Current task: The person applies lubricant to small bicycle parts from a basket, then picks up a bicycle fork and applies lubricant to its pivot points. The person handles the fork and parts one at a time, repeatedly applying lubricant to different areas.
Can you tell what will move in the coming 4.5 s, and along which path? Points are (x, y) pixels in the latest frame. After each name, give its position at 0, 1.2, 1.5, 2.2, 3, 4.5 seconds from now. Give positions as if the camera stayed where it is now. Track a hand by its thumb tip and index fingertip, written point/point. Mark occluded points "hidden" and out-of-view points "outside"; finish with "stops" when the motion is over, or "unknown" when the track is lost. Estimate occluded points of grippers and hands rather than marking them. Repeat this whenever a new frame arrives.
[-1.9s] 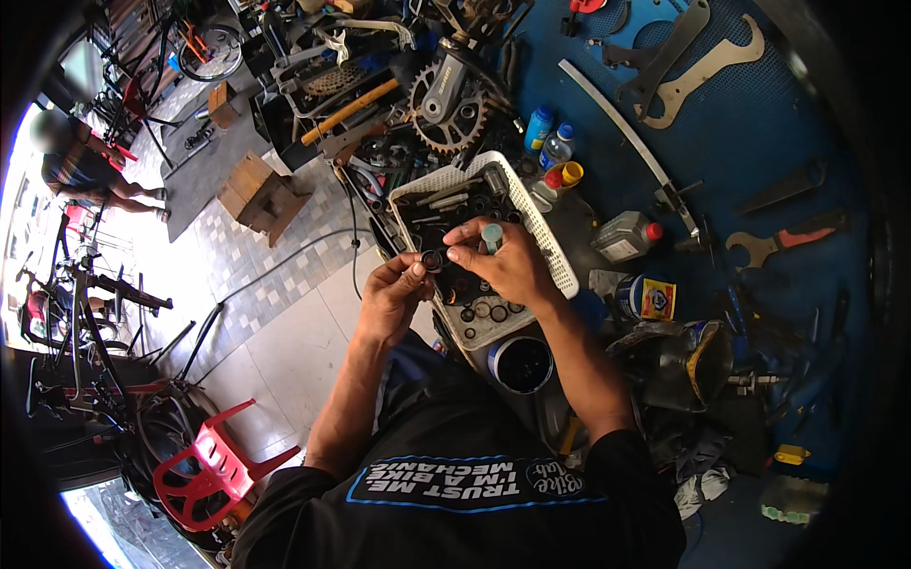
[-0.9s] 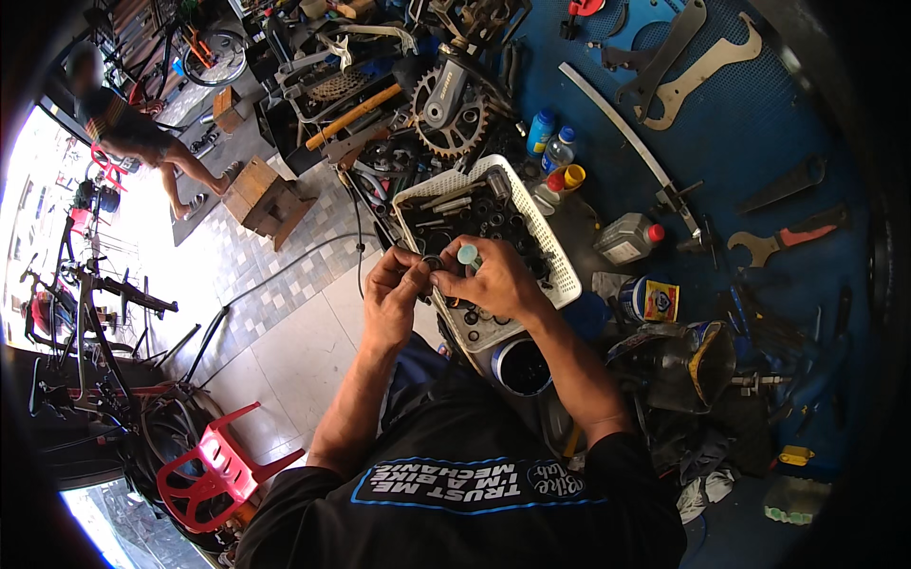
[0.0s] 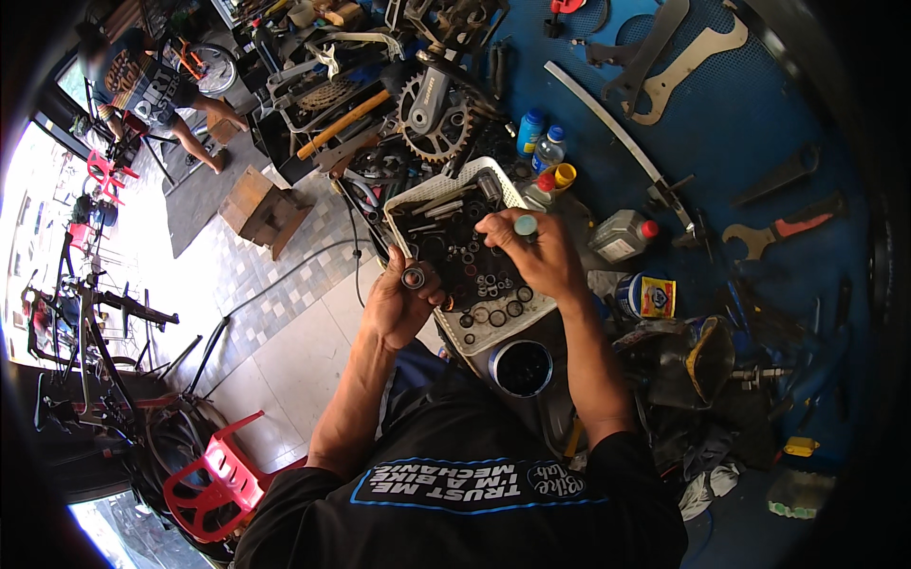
grease syringe with teal plunger: (527, 229) (613, 237) (605, 240) (593, 241) (592, 233) (551, 265)
small metal bearing: hidden hidden hidden hidden (452, 241) (466, 267)
left hand: (394, 249)/(411, 271) (476, 230)/(480, 226) (483, 242)/(483, 242) (470, 249)/(477, 248) (442, 230)/(449, 235) (450, 270)/(463, 267)
right hand: (489, 223)/(482, 231) (578, 217)/(569, 223) (571, 221)/(557, 226) (558, 225)/(546, 230) (553, 214)/(543, 220) (650, 239)/(571, 265)

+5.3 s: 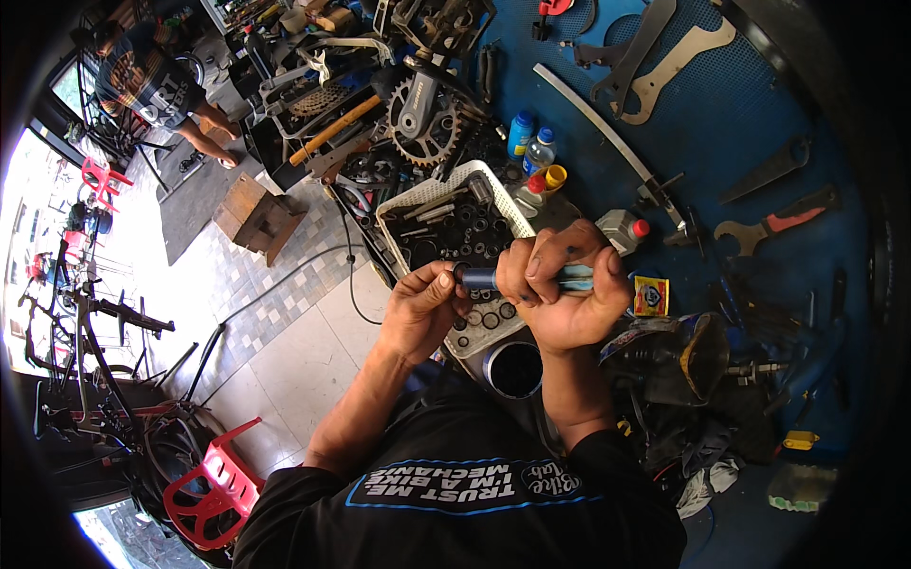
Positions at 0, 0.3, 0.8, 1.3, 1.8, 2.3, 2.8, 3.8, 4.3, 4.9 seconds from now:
grease syringe with teal plunger: (535, 277) (542, 271) (476, 248) (472, 264) (469, 256) (482, 281) (463, 256) (470, 253) (470, 255) (476, 287)
small metal bearing: (460, 273) (464, 273) (402, 266) (406, 266) (411, 267) (417, 266) (417, 270) (421, 272) (418, 268) (405, 272)
left hand: (444, 272)/(457, 272) (447, 274)/(460, 274) (386, 269)/(399, 269) (390, 271)/(401, 268) (398, 271)/(408, 269) (408, 270)/(417, 266) (413, 275)/(415, 273) (409, 267)/(418, 274) (399, 263)/(416, 268) (385, 259)/(402, 273)
right hand: (625, 246)/(547, 276) (635, 240)/(551, 262) (460, 257)/(466, 250) (468, 275)/(470, 272) (468, 262)/(467, 256) (444, 285)/(431, 272) (425, 271)/(432, 261) (428, 269)/(434, 271) (426, 267)/(434, 266) (434, 278)/(427, 265)

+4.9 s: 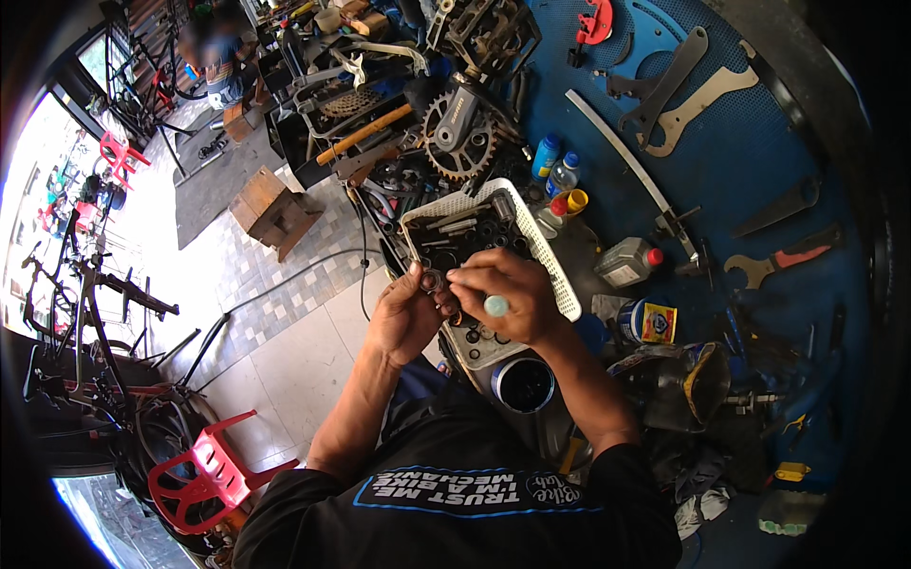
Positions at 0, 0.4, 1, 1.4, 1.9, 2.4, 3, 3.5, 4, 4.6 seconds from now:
grease syringe with teal plunger: (500, 300) (564, 275) (537, 283) (537, 281) (543, 284) (537, 286) (535, 291) (527, 288) (506, 316) (523, 302)
small metal bearing: (430, 280) (442, 275) (451, 283) (455, 282) (463, 290) (465, 296) (460, 289) (448, 282) (443, 268) (443, 271)
left hand: (411, 266)/(427, 281) (421, 271)/(435, 282) (437, 290)/(450, 284) (440, 289)/(453, 283) (446, 295)/(461, 289) (450, 298)/(462, 292) (442, 293)/(457, 288) (427, 289)/(443, 285) (434, 284)/(439, 271) (432, 282)/(437, 268)
right hand: (459, 288)/(454, 276) (662, 255)/(579, 271) (649, 254)/(560, 289) (636, 246)/(560, 285) (624, 264)/(528, 276) (624, 265)/(523, 293) (625, 265)/(532, 296) (489, 310)/(461, 257) (478, 315)/(460, 263) (485, 308)/(462, 261)

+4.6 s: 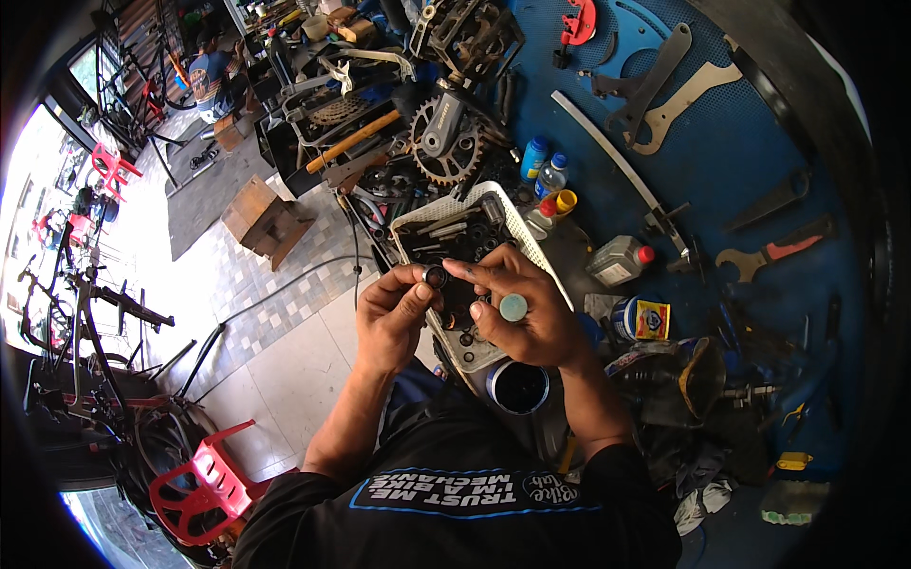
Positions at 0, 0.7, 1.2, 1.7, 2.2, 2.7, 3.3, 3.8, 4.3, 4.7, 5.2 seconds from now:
grease syringe with teal plunger: (514, 304) (506, 308) (512, 283) (480, 306) (489, 259) (474, 260) (469, 263) (470, 265) (474, 267) (488, 259) (569, 228)
small metal bearing: (434, 276) (424, 274) (402, 272) (406, 274) (421, 274) (426, 276) (424, 271) (431, 272) (431, 278) (438, 279) (416, 281)
red bearing seal ring: hidden hidden hidden hidden (444, 274) (427, 275) (424, 271) (431, 272) (431, 278) (438, 279) (416, 281)
left hand: (423, 287)/(428, 273) (409, 281)/(418, 272) (386, 276)/(396, 275) (392, 277)/(401, 275) (410, 279)/(417, 273) (420, 280)/(424, 275) (416, 273)/(416, 274) (428, 278)/(427, 278) (432, 289)/(426, 284) (430, 284)/(434, 278) (399, 248)/(414, 275)
right hand: (476, 311)/(452, 266) (474, 312)/(447, 254) (485, 286)/(485, 278) (462, 305)/(469, 301) (452, 273)/(456, 275) (436, 274)/(442, 273) (433, 278)/(441, 273) (438, 277)/(444, 273) (437, 274)/(444, 280) (449, 277)/(446, 274) (530, 213)/(527, 220)

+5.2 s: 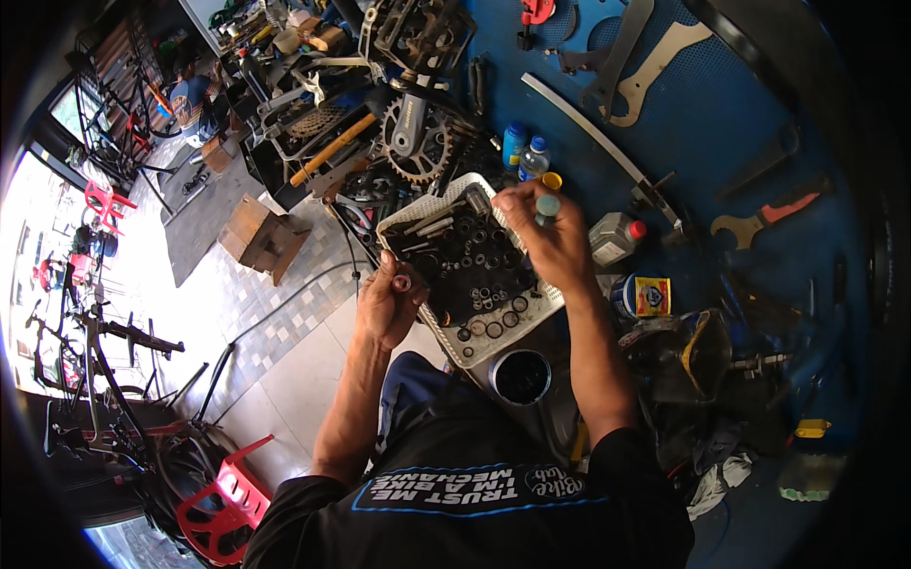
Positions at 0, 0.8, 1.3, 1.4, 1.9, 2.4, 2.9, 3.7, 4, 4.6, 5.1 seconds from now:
grease syringe with teal plunger: (547, 212) (598, 209) (594, 207) (591, 208) (590, 210) (595, 211) (594, 299) (558, 295) (556, 294) (547, 297) (552, 301)
small metal bearing: hidden hidden hidden hidden hidden (484, 262) (466, 282) (462, 287) (465, 286) stops
left hand: (382, 252)/(400, 277) (478, 279)/(479, 275) (467, 263)/(470, 259) (468, 263)/(471, 259) (480, 266)/(478, 257) (484, 258)/(479, 254) (445, 287)/(455, 280) (444, 295)/(449, 286) (447, 295)/(452, 286) (457, 299)/(463, 292) (450, 292)/(459, 285)
right hand: (503, 202)/(503, 210) (583, 201)/(577, 191) (584, 198)/(575, 184) (585, 204)/(571, 193) (585, 207)/(569, 197) (598, 214)/(573, 209) (727, 289)/(631, 321) (686, 284)/(592, 320) (676, 283)/(589, 323) (663, 290)/(580, 331) (665, 283)/(583, 331)

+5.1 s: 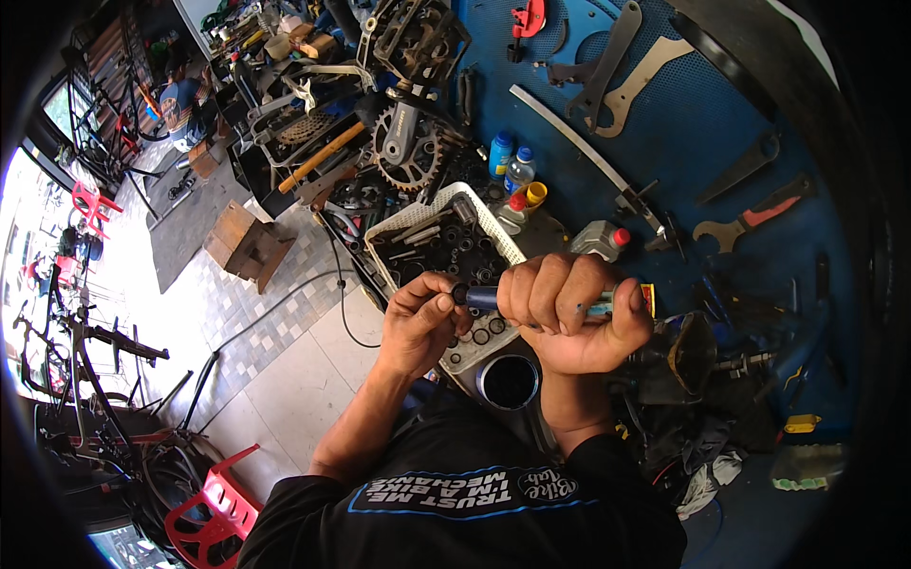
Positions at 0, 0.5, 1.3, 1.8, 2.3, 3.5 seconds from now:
grease syringe with teal plunger: (542, 302) (515, 217) (475, 272) (445, 267) (438, 271) (445, 266)
small metal bearing: (460, 294) (390, 293) (393, 295) (406, 289) (401, 292) (407, 287)
left hand: (440, 297)/(448, 290) (375, 298)/(384, 296) (380, 298)/(387, 297) (393, 292)/(398, 288) (399, 299)/(401, 294) (411, 291)/(407, 286)
right hand: (649, 282)/(572, 330) (484, 215)/(477, 225) (463, 279)/(468, 274) (415, 287)/(421, 281) (409, 289)/(413, 284) (414, 281)/(423, 278)

